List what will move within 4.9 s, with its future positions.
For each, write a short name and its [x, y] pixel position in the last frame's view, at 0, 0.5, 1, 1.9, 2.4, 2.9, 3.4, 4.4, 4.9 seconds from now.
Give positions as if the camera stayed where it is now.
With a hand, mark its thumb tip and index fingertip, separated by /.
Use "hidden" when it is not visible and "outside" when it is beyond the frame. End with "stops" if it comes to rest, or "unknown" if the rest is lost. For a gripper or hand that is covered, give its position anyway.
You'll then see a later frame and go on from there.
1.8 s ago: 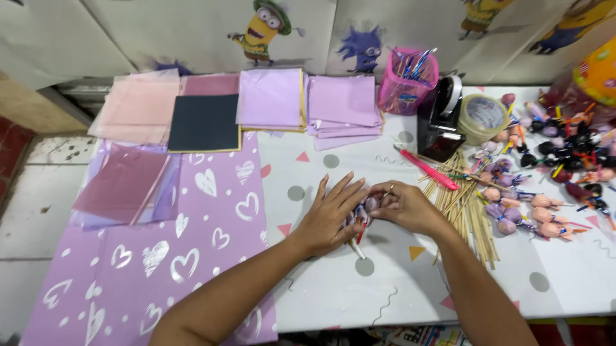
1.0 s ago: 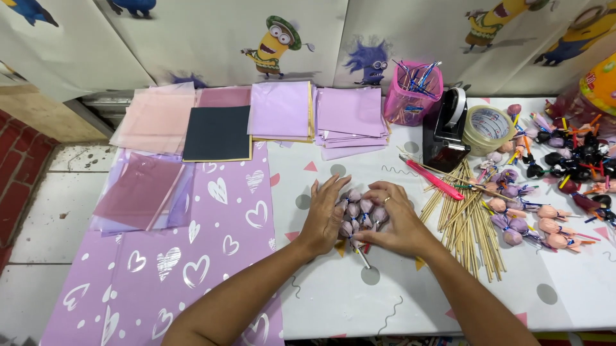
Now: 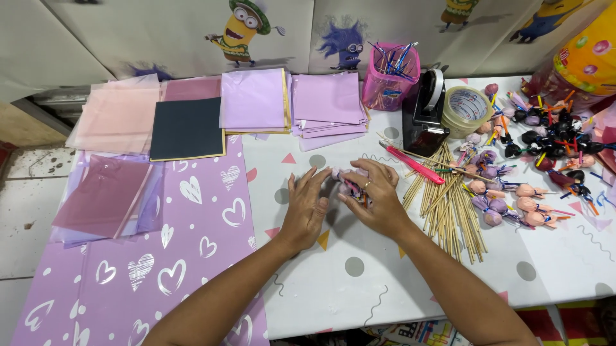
bamboo skewer with pale taped tip: [456, 170] [456, 170] [456, 170] [438, 165] [387, 175] [382, 177] stops
left hand: [325, 198]/[332, 172] [341, 212]/[347, 183] [348, 211]/[343, 179] [340, 200]/[340, 191] [341, 200]/[341, 190] [341, 201]/[341, 191] [342, 201]/[343, 189] [339, 201]/[340, 189] [332, 194]/[337, 185]
right hand: [339, 197]/[342, 178] [363, 185]/[364, 185] [358, 192]/[361, 192] [443, 170]/[443, 164] [387, 186]/[391, 184] [463, 169]/[456, 165] [472, 176]/[475, 181] [461, 167]/[463, 171] [376, 187]/[376, 189]

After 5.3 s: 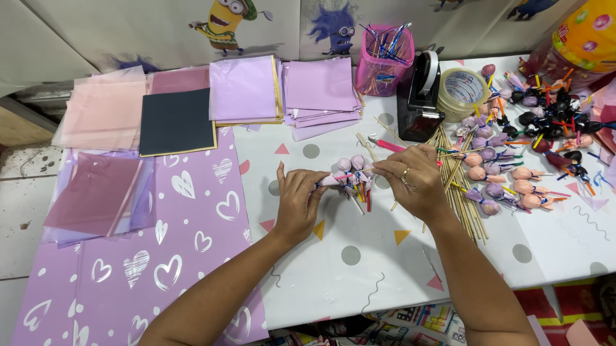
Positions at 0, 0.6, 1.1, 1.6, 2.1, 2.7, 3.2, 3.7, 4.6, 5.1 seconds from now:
lilac-wrapped lollipop with pink stick: [328, 181] [328, 182] [332, 186] [323, 185] [320, 191] [322, 197] [328, 204] [331, 193] [317, 189] [318, 189]
long bamboo skewer: [424, 160] [423, 162] [421, 170] [403, 185] [397, 194] [399, 200] [403, 208] [404, 180] [380, 133] [381, 131]
left hand: [324, 185]/[329, 175] [325, 184]/[329, 175] [334, 192]/[332, 183] [322, 183]/[324, 181] [320, 187]/[320, 188] [321, 190]/[322, 193] [322, 197]/[327, 201] [331, 192]/[335, 188] [322, 183]/[326, 182] [322, 182]/[327, 182]
right hand: [374, 165]/[375, 167] [373, 169]/[374, 170] [367, 175]/[367, 180] [357, 183]/[352, 186] [351, 189]/[343, 189] [349, 192]/[342, 194] [349, 202]/[342, 203] [350, 182]/[352, 184] [436, 105]/[435, 107] [439, 103]/[441, 105]

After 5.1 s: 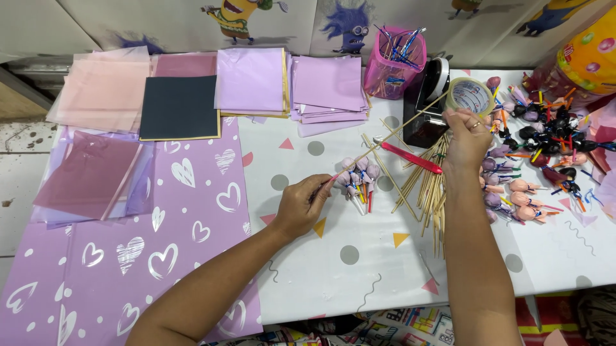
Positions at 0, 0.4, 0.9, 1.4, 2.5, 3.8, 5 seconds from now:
lilac-wrapped lollipop with pink stick: [324, 186] [325, 186] [325, 185] [324, 185] [319, 183] [321, 182] [340, 211]
long bamboo skewer: [393, 134] [393, 132] [392, 132] [393, 132] [379, 122] [377, 121] [388, 189]
left hand: [330, 180]/[334, 180] [329, 181]/[334, 181] [330, 180]/[335, 179] [330, 180]/[334, 180] [326, 179]/[331, 173] [325, 179]/[336, 164] [346, 209]/[352, 207]
right hand: [448, 110]/[449, 112] [448, 129]/[448, 133] [446, 143]/[447, 145] [433, 144]/[429, 146] [347, 178]/[348, 181] [345, 177]/[347, 182] [348, 188]/[347, 191]

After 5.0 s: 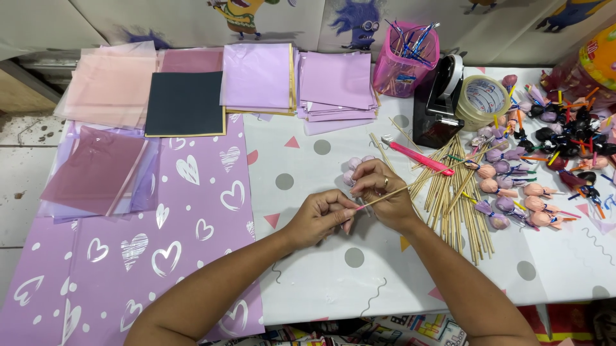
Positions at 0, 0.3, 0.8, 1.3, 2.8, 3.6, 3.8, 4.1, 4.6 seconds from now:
lilac-wrapped lollipop with pink stick: [345, 213] [346, 215] [338, 180] [339, 181] [332, 207] [334, 201] [325, 218] [332, 200] [325, 199]
long bamboo skewer: [395, 191] [399, 187] [401, 133] [399, 135] [409, 131] [414, 139] [416, 142] [418, 139] [410, 153]
left hand: [351, 211]/[357, 209] [353, 212]/[365, 204] [330, 194]/[342, 177] [330, 193]/[342, 179] [342, 194]/[345, 200] [343, 196]/[345, 200] [343, 201]/[347, 206] [347, 200]/[344, 189] [338, 192]/[342, 192]
right hand: [354, 190]/[353, 192] [355, 191]/[354, 192] [361, 174]/[353, 169] [351, 187]/[350, 179] [354, 189]/[347, 179] [354, 187]/[349, 182] [354, 190]/[350, 189] [357, 183]/[353, 183] [353, 188]/[352, 170]

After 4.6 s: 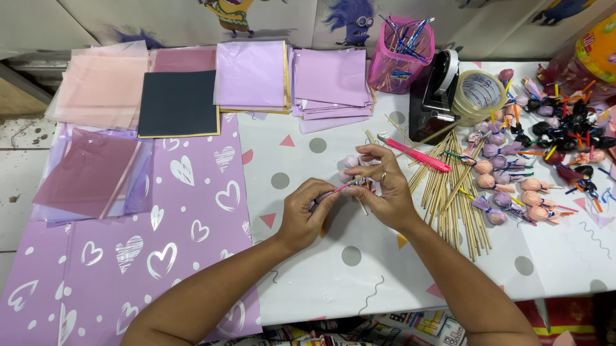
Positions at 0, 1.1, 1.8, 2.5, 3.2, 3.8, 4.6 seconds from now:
lilac-wrapped lollipop with pink stick: [321, 199] [327, 203] [329, 200] [331, 201] [327, 199] [337, 210] [340, 200]
long bamboo skewer: [406, 151] [415, 132] [424, 139] [423, 140] [408, 129] [421, 144] [417, 164]
left hand: [335, 191]/[339, 191] [347, 204]/[341, 186] [348, 206]/[346, 189] [345, 202]/[346, 195] [339, 196]/[346, 198] [341, 199]/[340, 218] [339, 197]/[347, 199]
right hand: [349, 187]/[348, 169] [354, 184]/[351, 181] [357, 183]/[358, 185] [357, 183]/[354, 180] [348, 190]/[350, 168] [351, 194]/[353, 194] [356, 190]/[355, 185]

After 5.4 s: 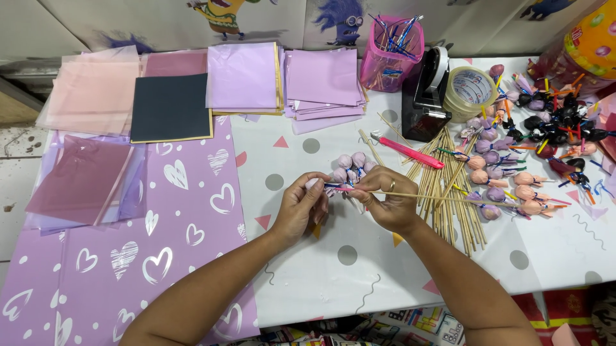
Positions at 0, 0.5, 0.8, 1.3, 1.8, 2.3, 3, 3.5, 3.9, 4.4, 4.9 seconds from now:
lilac-wrapped lollipop with pink stick: [322, 185] [324, 181] [319, 179] [308, 171] [306, 165] [300, 166] [301, 171] [308, 166] [310, 165] [312, 156] [314, 156]
long bamboo skewer: [433, 198] [451, 214] [428, 238] [383, 243] [369, 239] [367, 234] [378, 233] [388, 242] [371, 244] [352, 246] [323, 248]
left hand: [320, 180]/[330, 180] [318, 178]/[330, 183] [311, 173]/[325, 179] [312, 172]/[313, 158] [325, 183]/[302, 154] [324, 183]/[297, 156] [327, 187]/[315, 173] [328, 187]/[317, 172] [314, 179]/[313, 161] [316, 176]/[307, 157] [321, 183]/[304, 157]
right hand: [352, 189]/[355, 190] [348, 194]/[354, 190] [343, 203]/[345, 198] [343, 185]/[338, 182] [336, 204]/[332, 201] [334, 204]/[330, 205] [332, 205]/[333, 201] [334, 195]/[336, 206] [334, 195]/[338, 202] [328, 201]/[330, 198] [324, 207]/[323, 199]

